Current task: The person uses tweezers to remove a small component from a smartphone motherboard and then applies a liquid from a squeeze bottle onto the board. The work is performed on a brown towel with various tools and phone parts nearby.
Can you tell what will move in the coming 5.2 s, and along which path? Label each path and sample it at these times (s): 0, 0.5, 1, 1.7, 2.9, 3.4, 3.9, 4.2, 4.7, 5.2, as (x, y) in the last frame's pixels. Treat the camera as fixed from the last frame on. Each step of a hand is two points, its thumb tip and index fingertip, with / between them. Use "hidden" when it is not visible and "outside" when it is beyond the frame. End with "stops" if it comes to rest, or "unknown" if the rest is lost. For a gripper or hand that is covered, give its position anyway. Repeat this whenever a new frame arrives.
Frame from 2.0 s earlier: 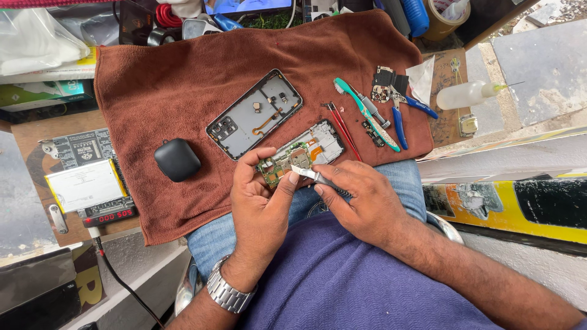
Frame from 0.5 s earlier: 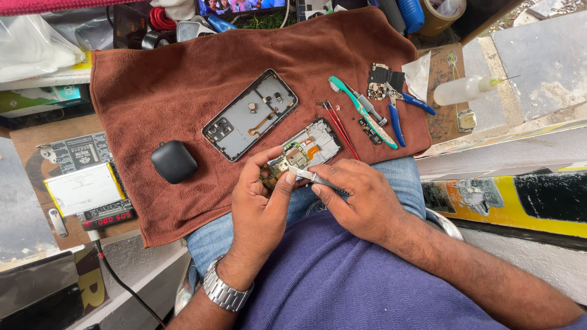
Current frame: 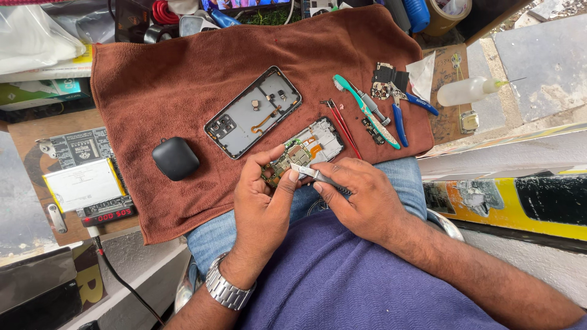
green smartphone motherboard: (286, 165) (285, 163) (285, 166) (285, 165) (278, 162) (289, 168) (313, 176) (318, 171) (318, 183) (297, 166)
dark-handled utility knife: (326, 180) (325, 180) (325, 181) (325, 182) (323, 169) (318, 179) (349, 167) (357, 167) (351, 166) (324, 172)
left hand: (294, 172)/(285, 150) (292, 171)/(284, 151) (292, 172)/(284, 149) (293, 173)/(285, 151) (285, 168)/(269, 143) (300, 174)/(300, 172) (299, 181)/(301, 191) (248, 154)/(272, 150) (318, 189)/(319, 166) (295, 173)/(299, 152)
right hand: (319, 188)/(315, 166) (318, 188)/(314, 165) (316, 188)/(312, 170) (317, 189)/(312, 172) (331, 177)/(322, 165) (326, 182)/(316, 181) (334, 173)/(330, 167) (342, 163)/(337, 163) (335, 172)/(330, 172) (330, 179)/(319, 165)

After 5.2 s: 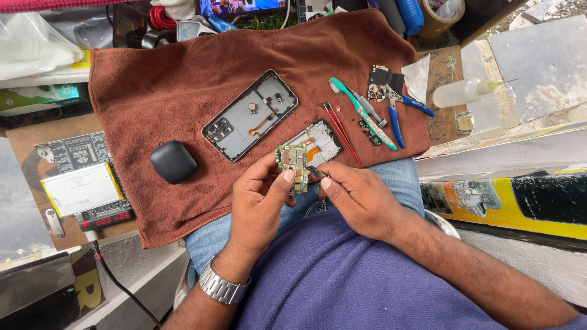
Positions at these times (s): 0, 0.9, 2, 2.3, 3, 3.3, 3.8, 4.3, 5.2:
green smartphone motherboard: (293, 169) (293, 169) (295, 169) (294, 171) (298, 173) (299, 173) (297, 171) (297, 173) (313, 187)
dark-handled utility knife: (319, 174) (316, 175) (316, 175) (315, 177) (317, 182) (321, 180) (317, 180) (316, 183) (327, 194)
left hand: (290, 175)/(294, 154) (289, 174)/(295, 155) (293, 174)/(295, 157) (291, 175)/(294, 156) (295, 176)/(297, 158) (295, 177)/(296, 158) (292, 175)/(295, 155) (293, 176)/(296, 156) (309, 188)/(315, 170)
right hand: (325, 181)/(314, 167) (322, 185)/(316, 167) (321, 182)/(314, 166) (322, 185)/(313, 171) (325, 190)/(316, 178) (327, 185)/(317, 175) (322, 187)/(314, 176) (323, 192)/(315, 179) (321, 196)/(325, 191)

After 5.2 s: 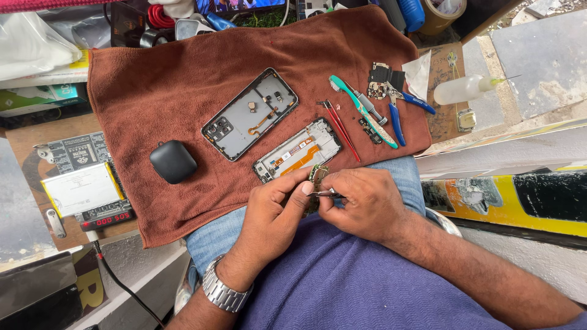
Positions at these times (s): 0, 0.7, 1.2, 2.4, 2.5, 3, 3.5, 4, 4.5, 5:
green smartphone motherboard: (315, 186) (314, 192) (312, 201) (307, 183) (305, 183) (292, 175) stops
dark-handled utility knife: (328, 192) (323, 207) (319, 220) (322, 168) (319, 171) (320, 171) (327, 175) (327, 178) stops
left hand: (310, 186)/(316, 169) (308, 185)/(316, 177) (310, 192)/(321, 186) (298, 180)/(309, 172) (297, 176)/(307, 168) (300, 184)/(293, 158) (301, 181)/(291, 161) stops
right hand: (323, 195)/(326, 190) (324, 206)/(324, 199) (323, 222)/(321, 209) (328, 174)/(321, 164) (325, 178)/(318, 167) (328, 178)/(319, 163) (319, 186)/(319, 165) stops

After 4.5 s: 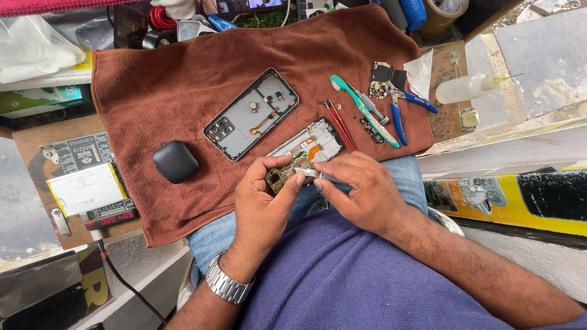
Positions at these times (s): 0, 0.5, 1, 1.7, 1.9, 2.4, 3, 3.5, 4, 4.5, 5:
right hand: (318, 185)/(317, 166) (319, 185)/(319, 167) (317, 184)/(319, 166) (319, 186)/(318, 168) (320, 185)/(320, 169) (321, 187)/(317, 154) (319, 186)/(319, 163) (319, 187)/(321, 173) stops

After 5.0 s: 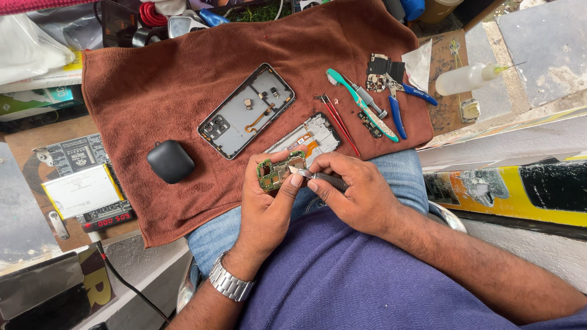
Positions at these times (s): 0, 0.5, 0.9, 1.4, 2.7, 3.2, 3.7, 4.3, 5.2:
green smartphone motherboard: (281, 171) (280, 172) (281, 171) (281, 171) (282, 171) (281, 171) (280, 170) (293, 170) (309, 188)
dark-handled utility knife: (325, 179) (324, 179) (324, 177) (324, 178) (324, 178) (323, 178) (322, 177) (338, 172) (335, 179)
left hand: (299, 176)/(288, 156) (298, 175)/(288, 158) (298, 174)/(288, 157) (299, 176)/(289, 157) (299, 176)/(289, 155) (298, 174)/(288, 156) (297, 172)/(287, 157) (302, 180)/(300, 150) (314, 197)/(313, 155)
right hand: (313, 183)/(312, 171) (311, 183)/(314, 173) (311, 182)/(314, 169) (312, 184)/(313, 172) (312, 183)/(314, 172) (310, 183)/(313, 173) (310, 182)/(314, 172) (320, 173)/(319, 163) (323, 179)/(323, 170)

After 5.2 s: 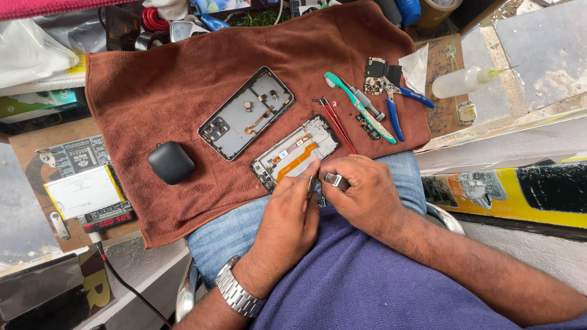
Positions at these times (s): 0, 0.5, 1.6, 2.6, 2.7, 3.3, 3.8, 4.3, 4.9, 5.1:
green smartphone motherboard: (310, 190) (305, 182) (319, 190) (295, 184) (294, 183) (293, 177) stops
dark-handled utility knife: (336, 181) (345, 179) (345, 182) (345, 150) (337, 158) (324, 168) stops
left hand: (315, 199)/(314, 157) (318, 194)/(313, 154) (319, 228)/(322, 156) (303, 185)/(294, 169) (302, 183)/(293, 168) (302, 182)/(304, 160) stops
right hand: (324, 181)/(324, 172) (325, 176)/(326, 167) (327, 176)/(334, 173) (348, 158)/(337, 150) (345, 162)/(329, 161) (326, 174)/(317, 165) (324, 176)/(316, 166) (324, 172)/(317, 163) stops

